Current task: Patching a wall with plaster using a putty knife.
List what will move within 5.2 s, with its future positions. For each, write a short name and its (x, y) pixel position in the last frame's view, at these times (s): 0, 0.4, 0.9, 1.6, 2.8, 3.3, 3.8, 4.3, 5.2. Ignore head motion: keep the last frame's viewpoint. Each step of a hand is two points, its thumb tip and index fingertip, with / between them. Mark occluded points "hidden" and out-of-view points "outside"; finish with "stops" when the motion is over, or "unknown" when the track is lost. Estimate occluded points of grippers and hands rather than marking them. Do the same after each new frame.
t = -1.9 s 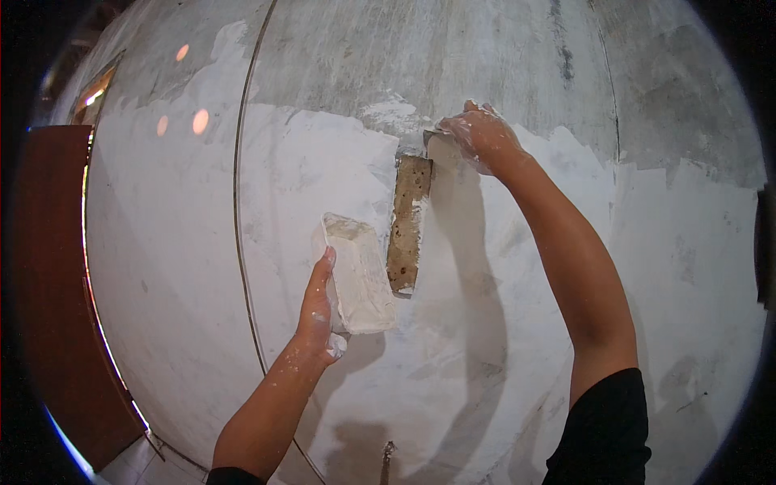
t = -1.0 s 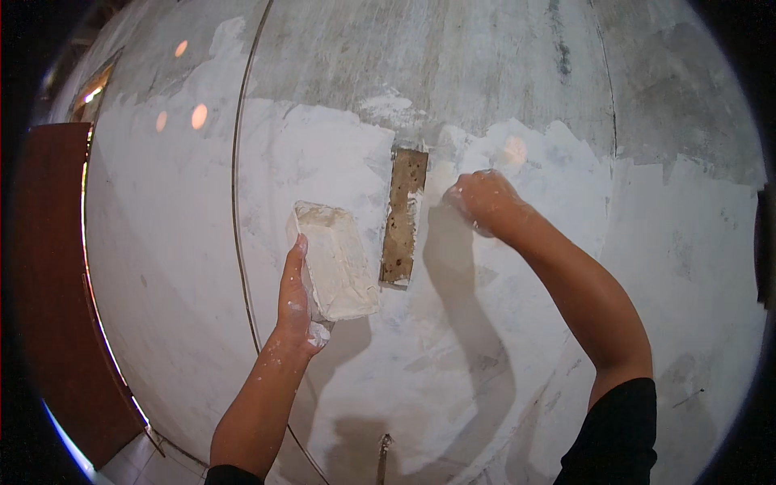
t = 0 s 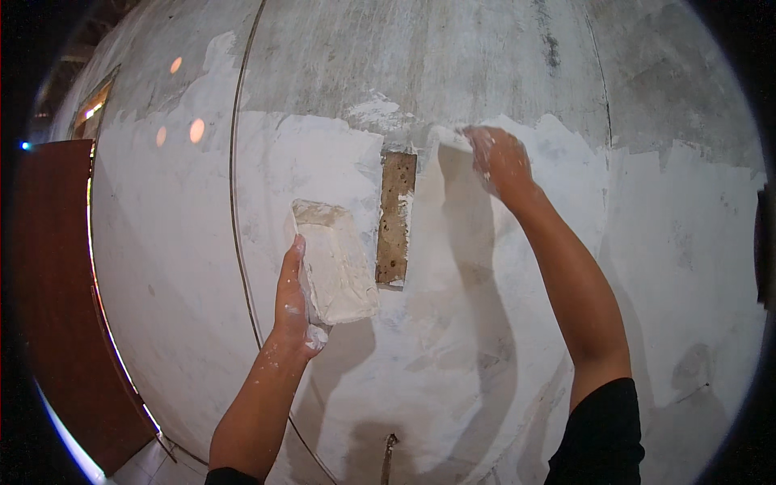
rectangular plastic tub of plaster: (327, 264) (327, 264) (319, 259) (319, 261) (321, 253) (302, 248) (316, 252) (327, 250) (311, 253)
plaster-covered red putty knife: (456, 138) (444, 182) (455, 165) (419, 125) (384, 118) (405, 118) (395, 127) (396, 119) (397, 121)
right hand: (478, 149)/(468, 134) (452, 207)/(443, 199) (459, 152)/(460, 128) (444, 122)/(462, 109) (408, 103)/(405, 93) (431, 110)/(435, 101) (413, 133)/(418, 99) (421, 109)/(425, 100) (422, 108)/(422, 103)

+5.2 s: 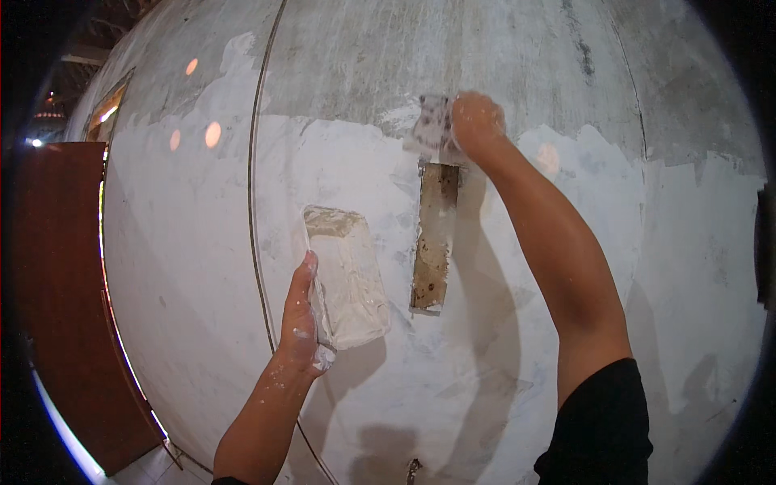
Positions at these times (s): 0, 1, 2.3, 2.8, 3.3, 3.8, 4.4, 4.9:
rectangular plastic tub of plaster: (344, 276) (306, 275) (318, 279) (329, 271) (302, 269) (308, 279) (312, 275) (304, 278)
plaster-covered red putty knife: (434, 130) (464, 122) (407, 141) (406, 149) (429, 125) (439, 119) (471, 143) (456, 102)
left hand: (310, 252)/(348, 248) (265, 249)/(306, 241) (281, 257)/(318, 252) (291, 252)/(326, 245) (262, 247)/(303, 239) (269, 255)/(306, 248) (269, 250)/(306, 241) (260, 252)/(298, 241)
right hand: (462, 117)/(461, 112) (499, 121)/(503, 118) (426, 117)/(426, 111) (425, 120)/(426, 119) (460, 113)/(463, 109) (466, 113)/(470, 109) (500, 148)/(501, 144) (491, 100)/(495, 88)

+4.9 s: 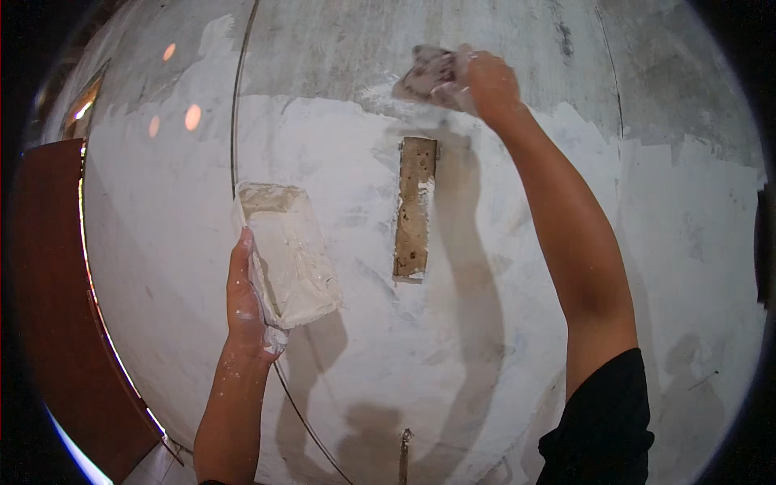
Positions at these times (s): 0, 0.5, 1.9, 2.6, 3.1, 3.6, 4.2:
rectangular plastic tub of plaster: (286, 253) hidden (291, 263) (299, 258) (314, 264) (380, 340) (425, 430)
plaster-covered red putty knife: (428, 78) (370, 138) (402, 110) (446, 110) (485, 89) (486, 254) (463, 416)
right hand: (463, 75)/(468, 63) (375, 107)/(366, 101) (431, 102)/(433, 90) (473, 118)/(484, 109) (497, 103)/(519, 99) (497, 256)/(500, 247) (503, 426)/(498, 415)

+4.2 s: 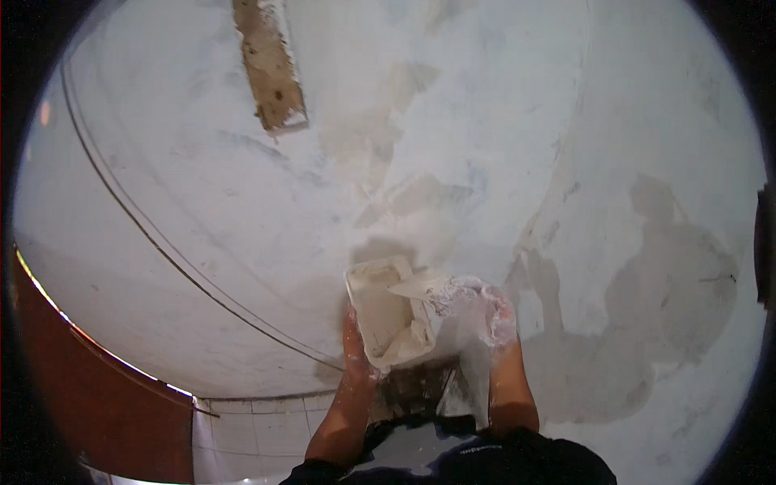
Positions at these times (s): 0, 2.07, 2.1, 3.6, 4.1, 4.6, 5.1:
rectangular plastic tub of plaster: (388, 313) (423, 298) (423, 298) (452, 305) (483, 309) (486, 313) (476, 315)
plaster-covered red putty knife: (427, 289) (583, 183) (576, 194) (532, 311) (530, 323) (521, 322) (521, 305)
left hand: (350, 306)/(379, 292) (393, 283)/(420, 277) (394, 282)/(420, 276) (427, 285)/(450, 286) (473, 295)/(483, 296) (480, 302)/(484, 298) (461, 301)/(476, 301)
right hand: (480, 295)/(470, 281) (554, 190)/(566, 179) (545, 204)/(557, 191) (553, 312)/(544, 307) (541, 331)/(538, 327) (535, 327)/(531, 322) (536, 316)/(533, 307)

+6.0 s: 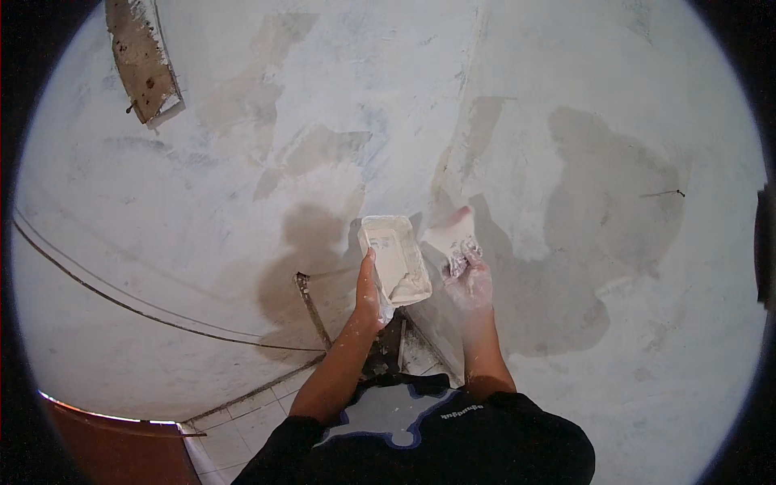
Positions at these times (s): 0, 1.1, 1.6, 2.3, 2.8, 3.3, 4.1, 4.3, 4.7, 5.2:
rectangular plastic tub of plaster: (395, 261) (341, 263) (330, 270) (326, 268) (321, 267) (328, 269) (380, 279) (395, 287) (437, 295) (469, 302)
plaster-covered red putty knife: (453, 236) (456, 190) (449, 210) (457, 176) (445, 176) (466, 201) (522, 237) (519, 243) (500, 310) (498, 320)
left hand: (370, 251)/(393, 244) (307, 262)/(331, 247) (296, 267)/(318, 252) (295, 268)/(316, 254) (287, 270)/(307, 251) (295, 268)/(315, 249) (348, 271)/(373, 260) (365, 277)/(390, 270) (413, 282)/(434, 282) (451, 290)/(468, 287)
right hand: (468, 247)/(465, 239) (440, 217)/(442, 210) (434, 231)/(434, 228) (451, 207)/(454, 202) (433, 205)/(433, 201) (445, 230)/(445, 225) (506, 247)/(510, 239) (525, 265)/(528, 258) (517, 318)/(516, 314) (509, 327)/(508, 321)

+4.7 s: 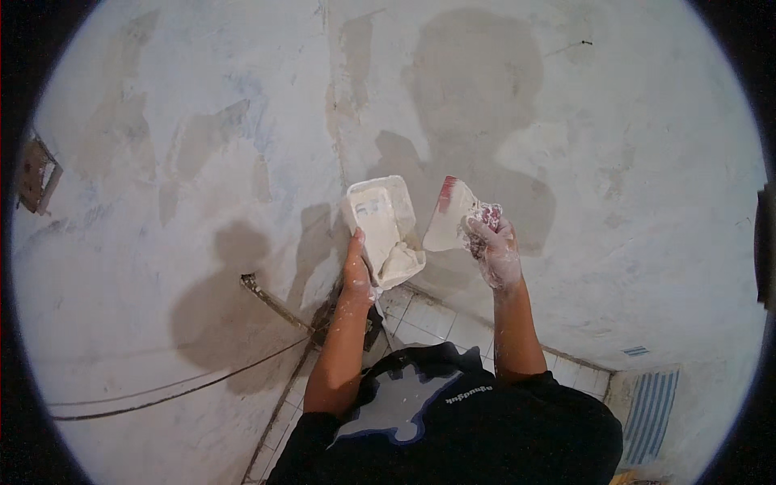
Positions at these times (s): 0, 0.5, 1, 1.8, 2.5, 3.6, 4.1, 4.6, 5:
rectangular plastic tub of plaster: (384, 232) (418, 223) (425, 230) (394, 204) (389, 215) (388, 224) (396, 219) (394, 220) hidden
plaster-covered red putty knife: (453, 216) (455, 227) (466, 226) (475, 215) (487, 204) (485, 182) (591, 180) (574, 225) (507, 176)
left hand: (355, 230)/(375, 220) (396, 219)/(410, 210) (407, 223)/(417, 217) (365, 199)/(384, 189) (359, 207)/(380, 198) (360, 216)/(382, 210) (367, 210)/(390, 203) (364, 211)/(387, 203) unknown
right hand: (474, 217)/(471, 214) (470, 229)/(465, 224) (483, 229)/(477, 223) (469, 237)/(471, 217) (478, 228)/(484, 213) (481, 199)/(482, 190) (577, 190)/(579, 188) (568, 231)/(570, 229) (487, 192)/(491, 182)

